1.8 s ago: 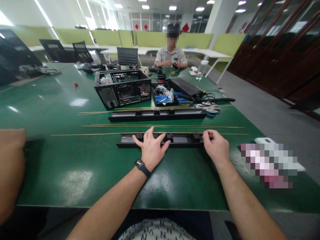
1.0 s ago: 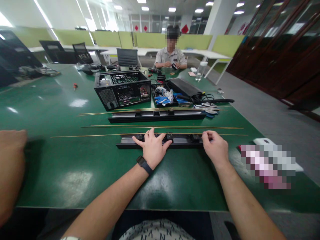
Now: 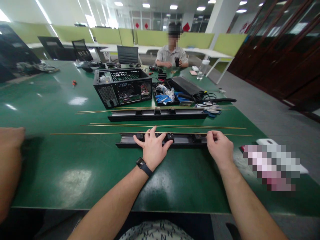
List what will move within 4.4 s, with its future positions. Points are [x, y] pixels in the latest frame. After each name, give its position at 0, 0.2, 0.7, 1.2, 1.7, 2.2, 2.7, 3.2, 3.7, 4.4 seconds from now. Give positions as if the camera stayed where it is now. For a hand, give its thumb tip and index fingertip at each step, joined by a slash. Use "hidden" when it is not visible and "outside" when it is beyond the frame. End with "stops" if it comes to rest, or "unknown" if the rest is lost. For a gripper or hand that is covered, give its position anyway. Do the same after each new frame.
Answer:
thin brass rod: [153, 133] [155, 134] [157, 133] [160, 133] [163, 133] [167, 133] [172, 133] [176, 133] [178, 133] [184, 134]

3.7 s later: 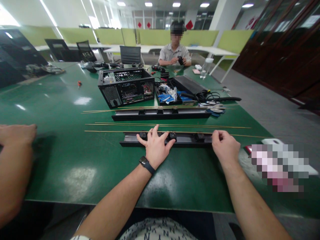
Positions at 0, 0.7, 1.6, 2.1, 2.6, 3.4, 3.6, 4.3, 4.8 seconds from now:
thin brass rod: [181, 133] [186, 133] [192, 133] [194, 133] [191, 133] [192, 133] [194, 133] stops

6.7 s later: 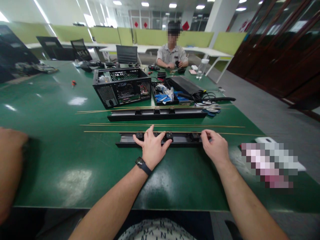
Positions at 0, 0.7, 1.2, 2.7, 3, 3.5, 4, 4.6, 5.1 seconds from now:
thin brass rod: [179, 132] [176, 132] [173, 132] [168, 133] [166, 133] [164, 133] stops

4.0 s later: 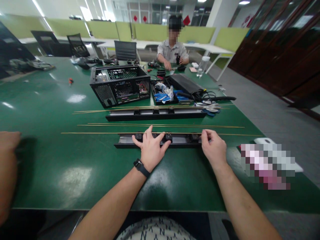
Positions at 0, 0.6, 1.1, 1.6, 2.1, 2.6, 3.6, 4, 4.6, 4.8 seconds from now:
left hand: [168, 140]/[165, 134] [168, 140]/[165, 134] [168, 140]/[165, 135] [168, 140]/[164, 135] [168, 140]/[165, 135] [167, 140]/[164, 134] [167, 140]/[164, 134] [167, 142]/[164, 137] [169, 150]/[166, 144] [169, 150]/[166, 143]
right hand: [203, 132]/[202, 132] [204, 132]/[202, 133] [204, 132]/[202, 134] [203, 132]/[202, 133] [203, 132]/[202, 132] [203, 132]/[203, 133] [203, 132]/[202, 133] [204, 136]/[202, 137] [209, 141]/[207, 142] [209, 141]/[207, 141]

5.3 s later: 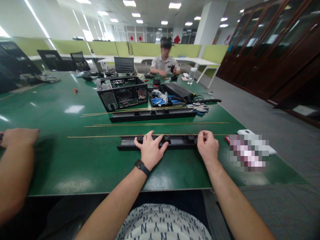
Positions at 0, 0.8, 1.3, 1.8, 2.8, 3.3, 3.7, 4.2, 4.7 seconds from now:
left hand: [166, 142]/[163, 137] [164, 142]/[163, 138] [164, 143]/[163, 138] [161, 143]/[163, 139] [157, 143]/[163, 139] stops

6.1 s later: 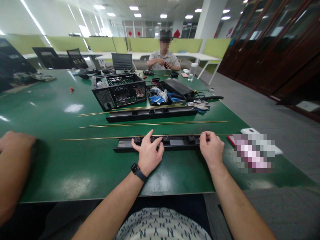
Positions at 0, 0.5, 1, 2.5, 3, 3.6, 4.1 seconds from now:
right hand: [203, 133]/[202, 135] [202, 133]/[200, 135] [201, 134]/[200, 135] [194, 128]/[194, 132] [196, 130]/[196, 135] [197, 130]/[196, 135] [195, 132]/[194, 133]

